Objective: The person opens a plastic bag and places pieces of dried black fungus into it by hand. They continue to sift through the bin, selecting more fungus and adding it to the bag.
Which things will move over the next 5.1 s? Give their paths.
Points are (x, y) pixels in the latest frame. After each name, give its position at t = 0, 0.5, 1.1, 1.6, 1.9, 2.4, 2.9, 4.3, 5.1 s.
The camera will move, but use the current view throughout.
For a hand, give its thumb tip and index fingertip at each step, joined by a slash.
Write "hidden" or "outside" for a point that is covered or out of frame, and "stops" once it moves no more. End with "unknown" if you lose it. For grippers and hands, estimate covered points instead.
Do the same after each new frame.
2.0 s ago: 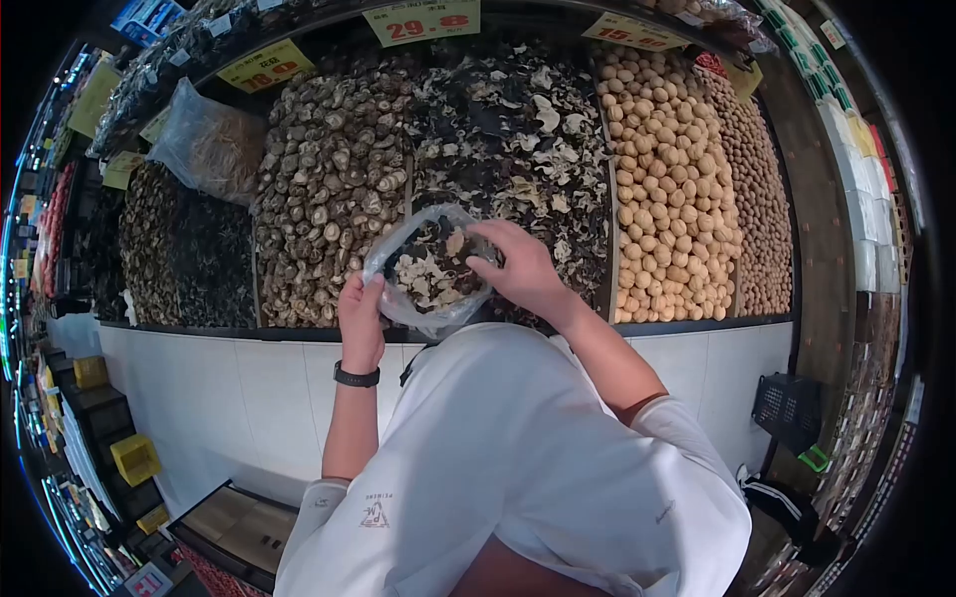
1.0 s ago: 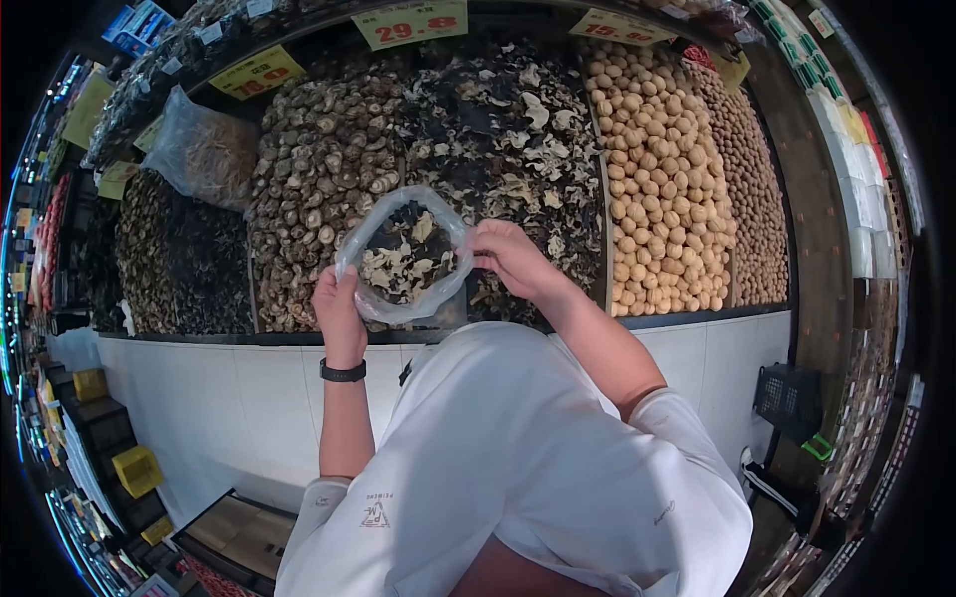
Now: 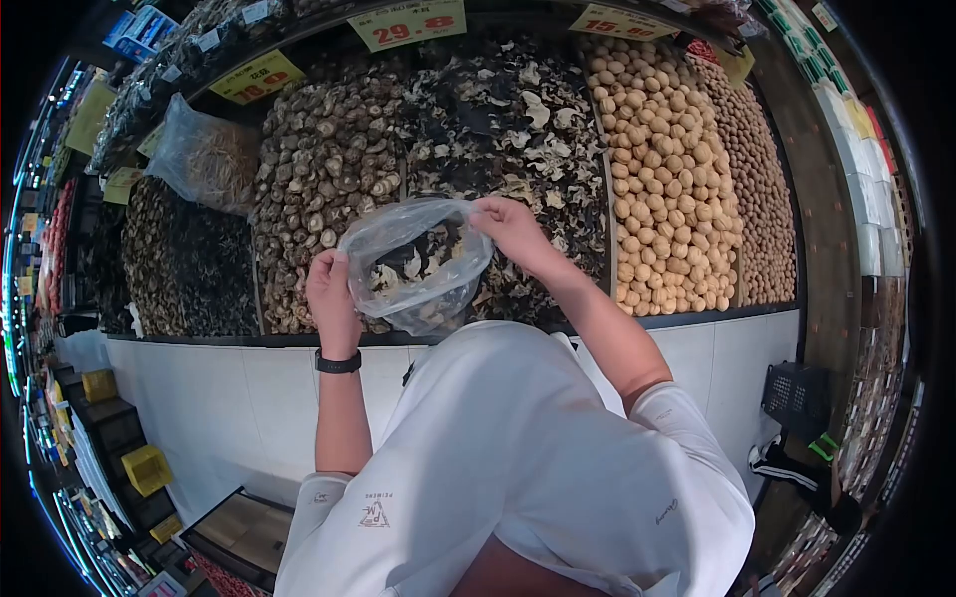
left hand: (337, 253)/(342, 253) (391, 261)/(374, 219) (386, 225)/(366, 211) (377, 287)/(341, 264) (382, 282)/(344, 260) (380, 282)/(344, 259) (381, 277)/(346, 253) stops
right hand: (468, 220)/(463, 221) (431, 305)/(423, 279) (452, 335)/(440, 320) (541, 274)/(549, 231) (549, 224)/(567, 171) (549, 218)/(574, 170) (549, 224)/(576, 180) (545, 232)/(543, 179) (546, 230)/(555, 188)

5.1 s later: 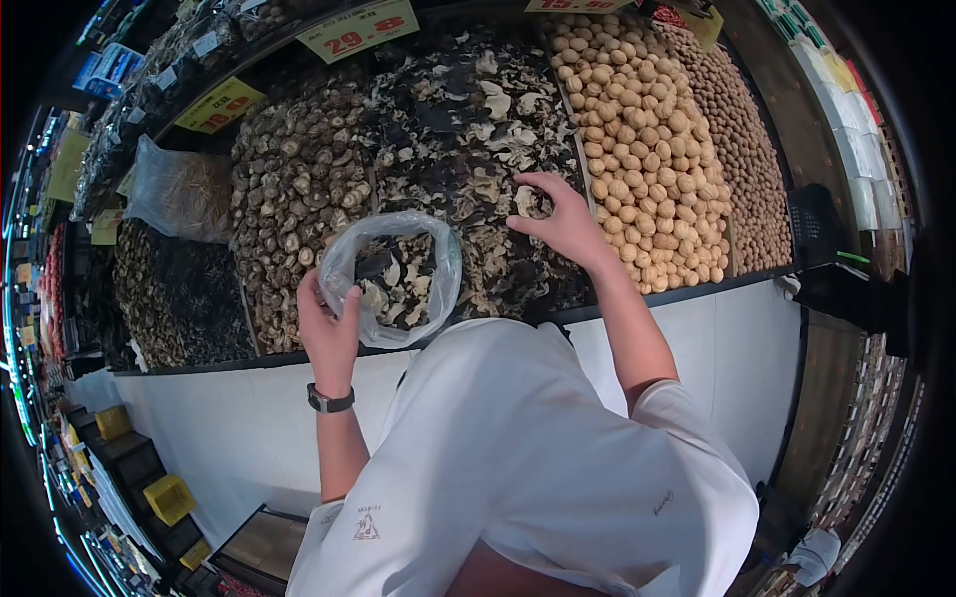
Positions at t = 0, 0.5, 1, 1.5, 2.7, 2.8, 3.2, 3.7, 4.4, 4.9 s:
handful of dried black fungus: (530, 203) (393, 279) hidden hidden hidden hidden hidden hidden hidden hidden
handful of dried black fungus: hidden hidden hidden hidden (499, 198) (504, 198) (479, 183) hidden hidden hidden
right hand: (514, 224)/(520, 179) (407, 303)/(369, 241) (501, 237)/(497, 170) (485, 229)/(478, 176) (504, 207)/(496, 182) (504, 210)/(497, 184) (456, 197)/(459, 158) (483, 209)/(486, 169) (478, 224)/(447, 184) (472, 222)/(440, 206)

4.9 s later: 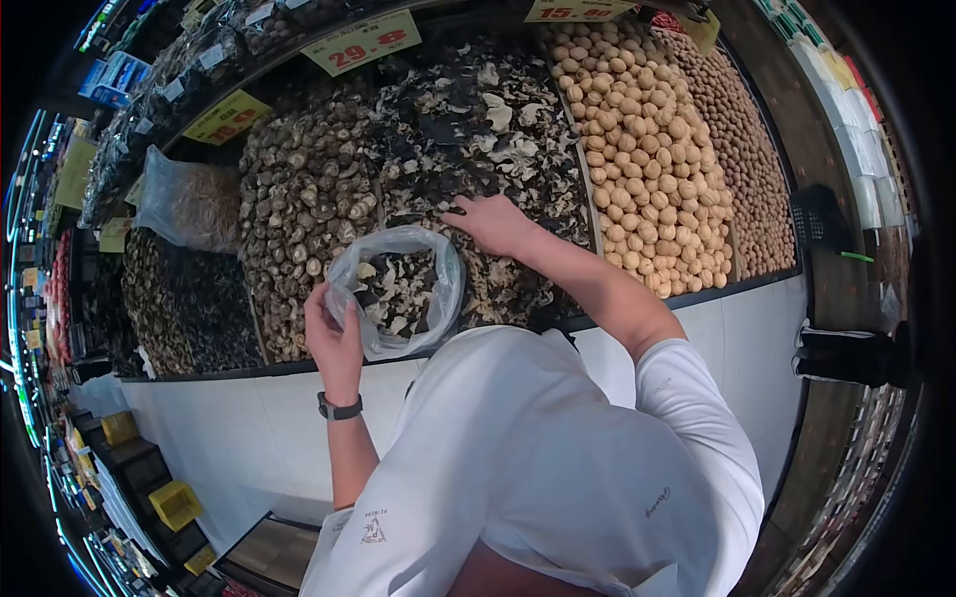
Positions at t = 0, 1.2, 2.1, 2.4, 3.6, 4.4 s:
clear plastic bag: (394, 291) (391, 308) (377, 297) (379, 309) (387, 311) (387, 311)
left hand: (350, 305)/(329, 284) (336, 307)/(323, 291) (301, 307)/(293, 299) (312, 307)/(304, 302) stops
right hand: (477, 232)/(445, 217) (395, 302)/(342, 299) (443, 262)/(450, 268) (442, 325)/(453, 327) (424, 232)/(413, 222) (433, 228)/(420, 214)

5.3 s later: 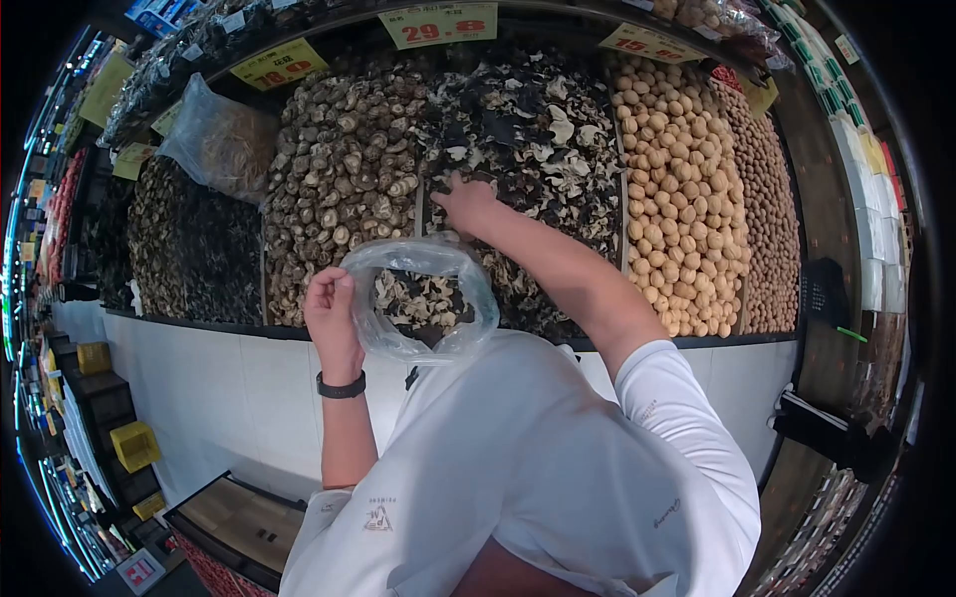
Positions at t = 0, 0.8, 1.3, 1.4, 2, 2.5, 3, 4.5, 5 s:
handful of dried black fungus: hidden hidden (468, 208) (474, 202) (410, 297) hidden hidden hidden hidden
left hand: (347, 278)/(342, 271) (347, 273)/(343, 266) (347, 272)/(344, 264) (347, 273)/(343, 265) (340, 275)/(337, 269) (339, 277)/(331, 266) (372, 328)/(364, 328) (346, 307)/(342, 312) (351, 305)/(346, 310)
right hand: (471, 232)/(436, 196) (477, 231)/(447, 202) (481, 235)/(460, 191) (479, 231)/(464, 180) (432, 337)/(395, 273) (456, 288)/(455, 249) (462, 299)/(466, 314) (540, 237)/(541, 235) (537, 266)/(531, 229)

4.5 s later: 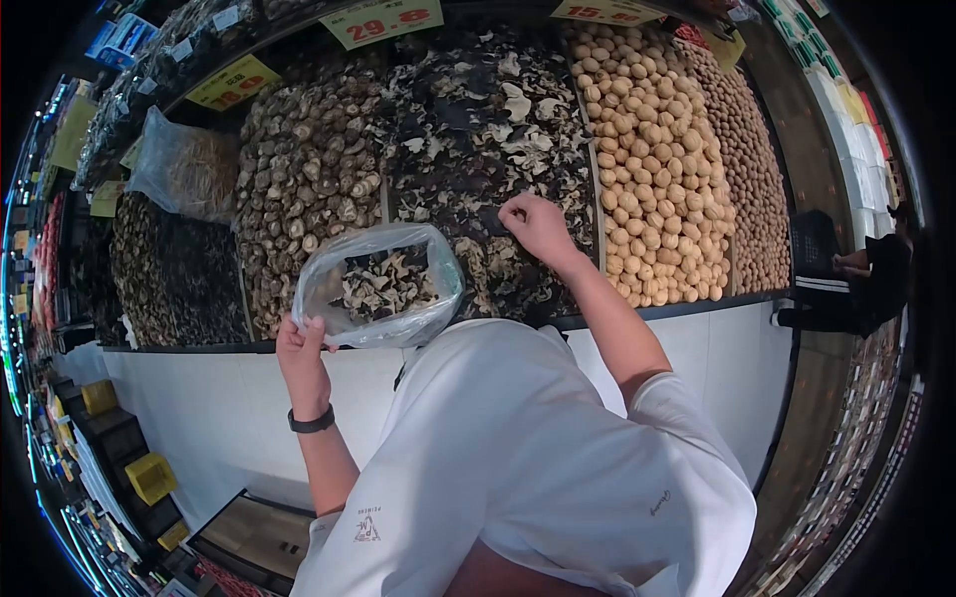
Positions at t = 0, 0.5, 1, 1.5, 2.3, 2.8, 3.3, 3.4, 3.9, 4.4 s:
handful of dried black fungus: hidden hidden hidden hidden (476, 250) (519, 215) (401, 254) (368, 277) hidden hidden
left hand: (316, 315)/(313, 321) (320, 313)/(317, 318) (322, 310)/(317, 314) (327, 308)/(325, 309) (329, 306)/(327, 309) (329, 305)/(327, 307) (336, 318)/(330, 317) (336, 319)/(330, 320) (333, 322)/(329, 320) (324, 327)/(330, 332)
right hand: (506, 219)/(508, 216) (507, 249)/(497, 212) (481, 285)/(470, 233) (485, 278)/(473, 236) (488, 271)/(481, 244) (509, 228)/(506, 204) (408, 274)/(381, 237) (375, 305)/(356, 265) (432, 250)/(440, 210) (443, 241)/(442, 241)

